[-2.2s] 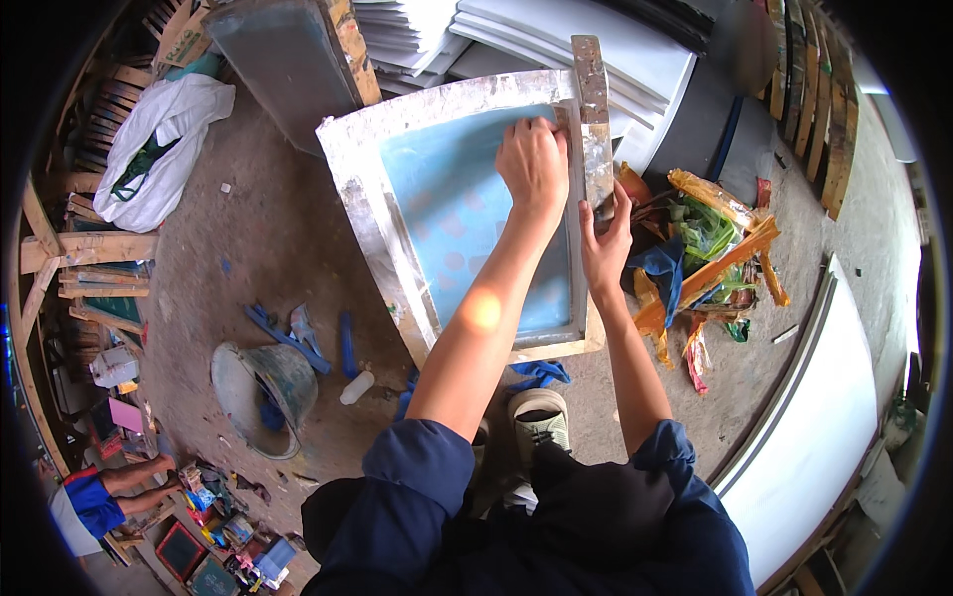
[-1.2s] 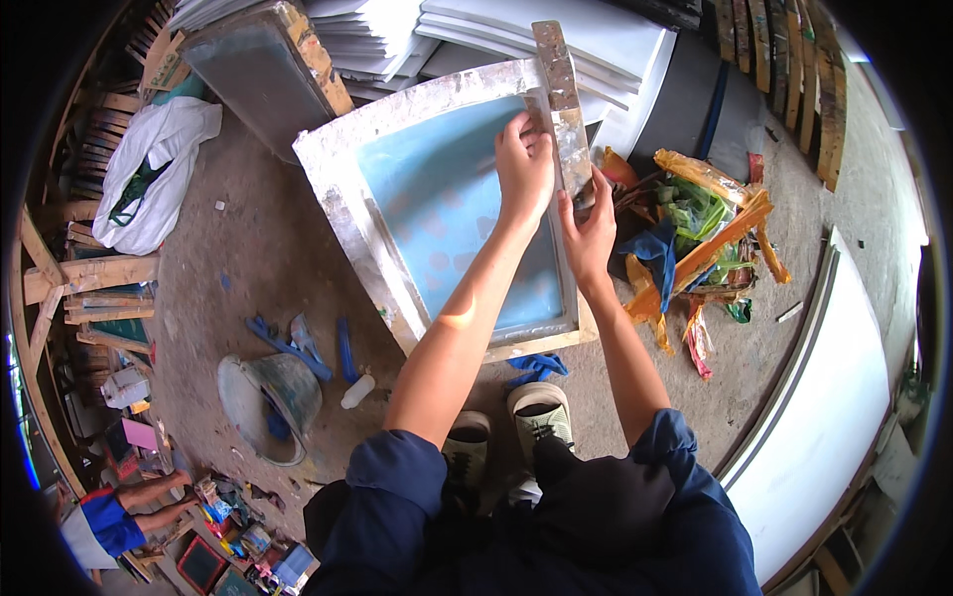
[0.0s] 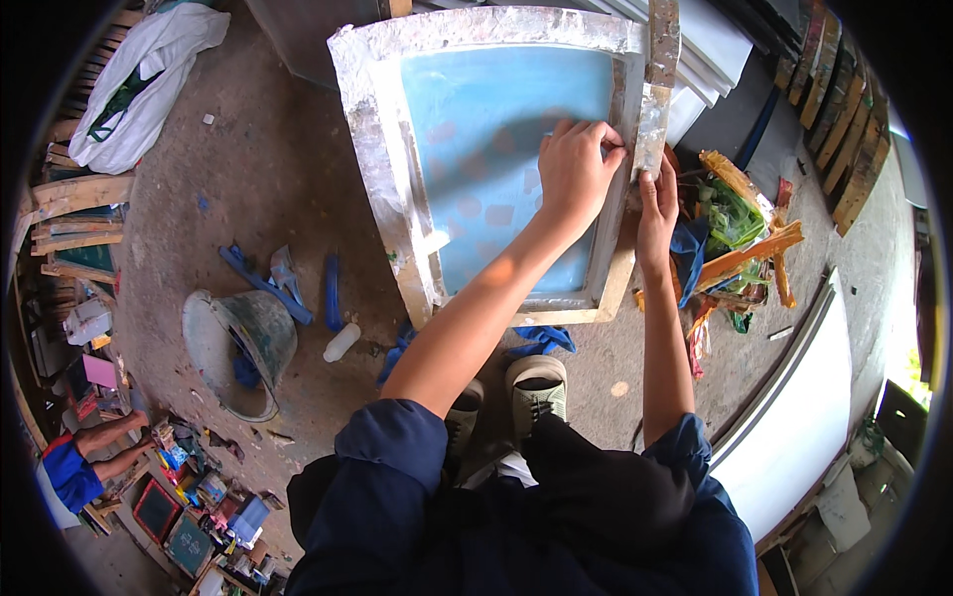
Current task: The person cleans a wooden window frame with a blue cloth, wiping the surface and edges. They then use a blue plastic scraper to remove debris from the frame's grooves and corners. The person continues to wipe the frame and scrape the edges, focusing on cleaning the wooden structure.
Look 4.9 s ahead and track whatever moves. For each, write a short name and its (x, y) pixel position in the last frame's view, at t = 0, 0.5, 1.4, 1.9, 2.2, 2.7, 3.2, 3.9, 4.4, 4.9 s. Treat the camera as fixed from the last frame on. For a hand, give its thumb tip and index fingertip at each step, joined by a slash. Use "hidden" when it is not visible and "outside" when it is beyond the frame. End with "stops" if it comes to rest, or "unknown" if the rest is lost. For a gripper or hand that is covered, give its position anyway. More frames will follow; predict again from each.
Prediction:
left hand: (620, 152)/(612, 144) (572, 276)/(591, 241) (588, 297)/(587, 289) (578, 287)/(574, 279) (588, 294)/(584, 283) (583, 294)/(581, 285) (587, 293)/(581, 282) (576, 286)/(577, 279) stops
right hand: (645, 171)/(654, 148) (615, 256)/(632, 227) (604, 287)/(618, 260) (605, 287)/(618, 260) unknown

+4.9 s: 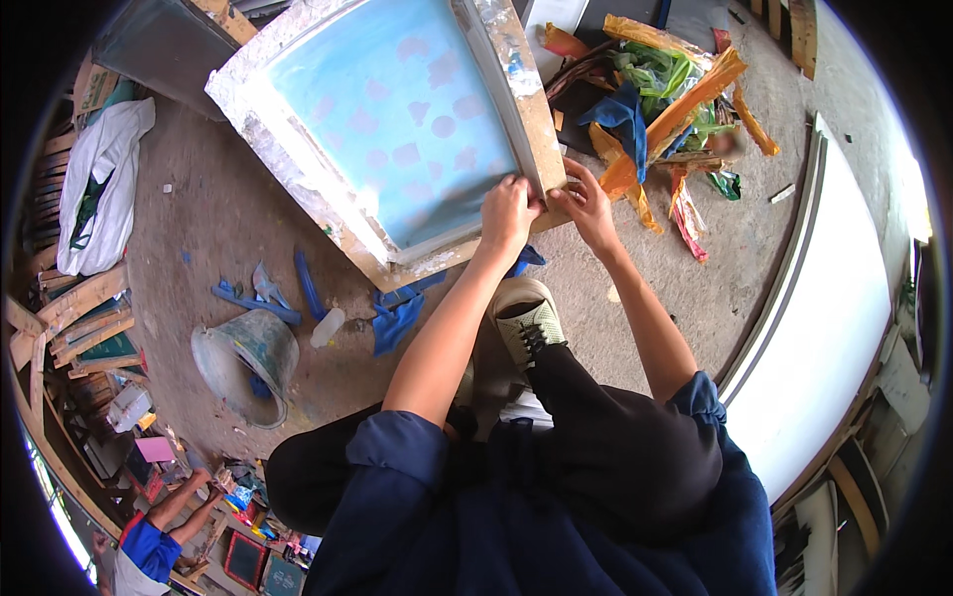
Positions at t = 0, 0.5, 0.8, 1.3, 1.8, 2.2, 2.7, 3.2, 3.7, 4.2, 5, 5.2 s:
blue utility knife: (308, 286) (308, 286) (308, 286) (308, 286) (308, 286) (308, 286) (308, 286) (308, 286) (308, 286) (320, 256) (539, 265) (577, 233)
left hand: (535, 203)/(527, 196) (524, 207)/(519, 193) (538, 235)/(531, 221) (537, 201)/(528, 192) (539, 202)/(529, 192) (538, 221)/(543, 210) (531, 235)/(541, 207) (536, 239)/(532, 210) (324, 309)/(316, 303) (331, 267)/(310, 266) (539, 269)/(535, 248) (526, 272)/(529, 258)

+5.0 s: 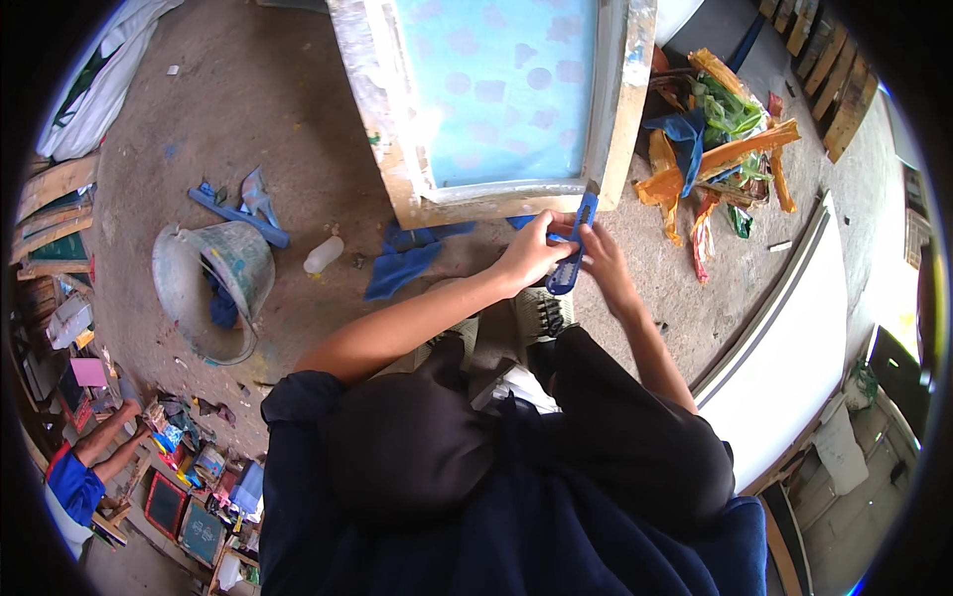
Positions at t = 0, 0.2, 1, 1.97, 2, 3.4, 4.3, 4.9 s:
blue utility knife: (575, 243) (617, 223) (613, 218) (612, 220) (616, 222) (623, 243) (609, 214) (620, 216)
left hand: (575, 246)/(572, 225) (559, 246)/(565, 233) (555, 217)/(575, 198) (560, 196)/(564, 192) (562, 195)/(566, 192) (588, 192)/(581, 186) (570, 210)/(591, 184) (574, 198)/(582, 189)
right hand: (586, 226)/(574, 219) (611, 223)/(603, 209) (616, 226)/(612, 204) (623, 249)/(613, 211) (624, 250)/(615, 212) (628, 261)/(627, 233) (623, 230)/(620, 213) (631, 230)/(629, 213)

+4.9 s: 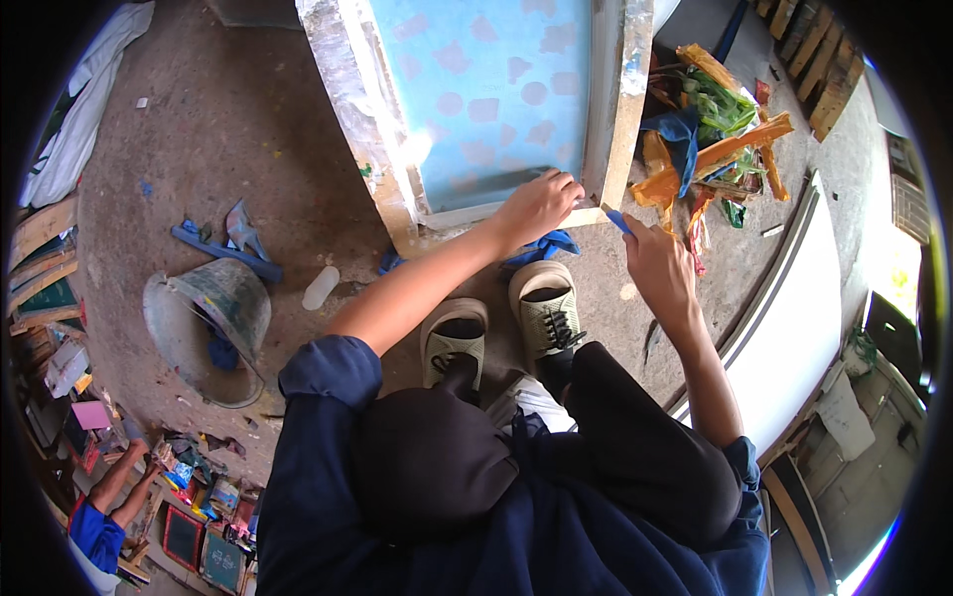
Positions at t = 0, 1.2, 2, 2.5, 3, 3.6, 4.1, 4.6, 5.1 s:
blue utility knife: (621, 223) (610, 228) (617, 230) (658, 252) (652, 255) (646, 260) (627, 264) (630, 288) (630, 288)
left hand: (571, 205)/(579, 196) (550, 208)/(568, 201) (552, 207)/(567, 199) (584, 199)/(580, 192) (584, 195)/(577, 185) (580, 194)/(570, 180) (573, 185)/(569, 169) (528, 215)/(535, 202) (579, 212)/(585, 195)
right hand: (632, 236)/(629, 218) (628, 265)/(619, 219) (625, 261)/(616, 223) (665, 289)/(664, 250) (656, 285)/(658, 251) (649, 281)/(653, 265) (636, 264)/(656, 238) (586, 199)/(606, 170) (595, 202)/(607, 174)

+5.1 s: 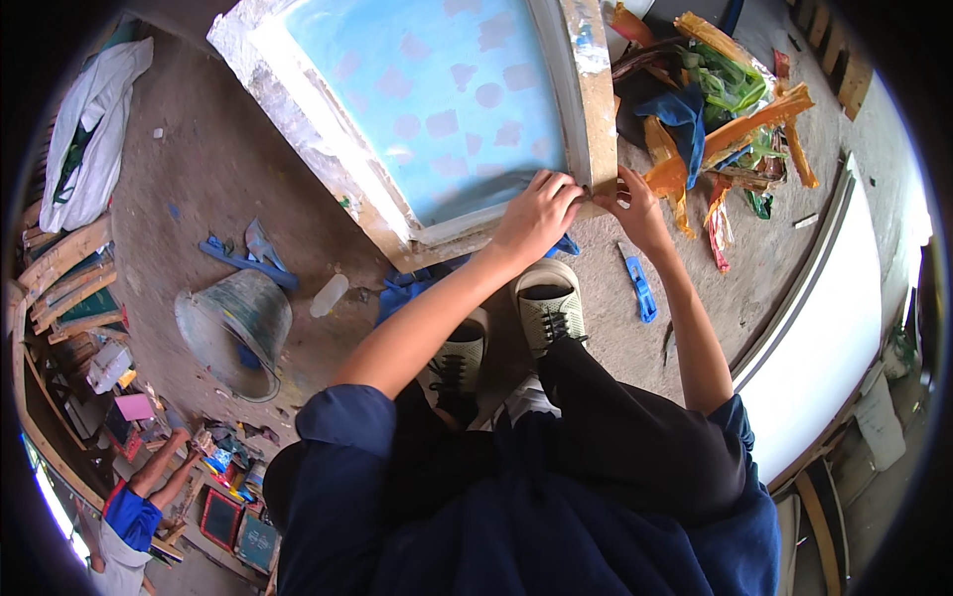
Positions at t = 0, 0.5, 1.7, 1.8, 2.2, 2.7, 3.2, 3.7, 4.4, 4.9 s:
left hand: (575, 210)/(580, 192) (586, 193)/(579, 190) (461, 235)/(424, 235) (454, 245)/(422, 236) (460, 229)/(420, 234) (437, 246)/(423, 234) (548, 222)/(532, 197) (583, 194)/(575, 181) (579, 189)/(569, 169) (569, 189)/(563, 177)

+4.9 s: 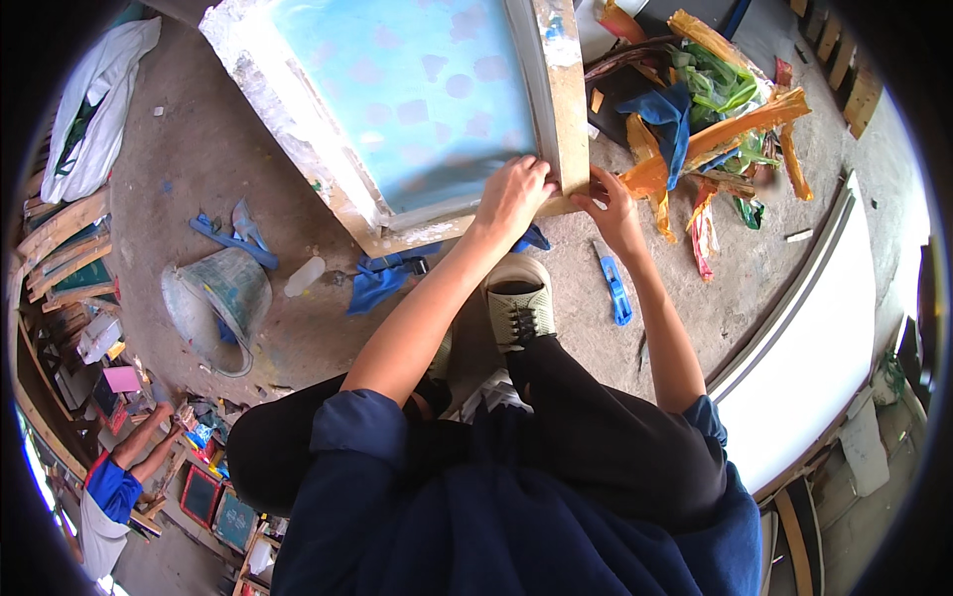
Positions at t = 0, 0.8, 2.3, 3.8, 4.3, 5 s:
left hand: (546, 184)/(541, 171) (533, 172)/(530, 164) (556, 185)/(544, 171) (547, 183)/(542, 176) (551, 182)/(540, 167) (505, 169)/(491, 167)

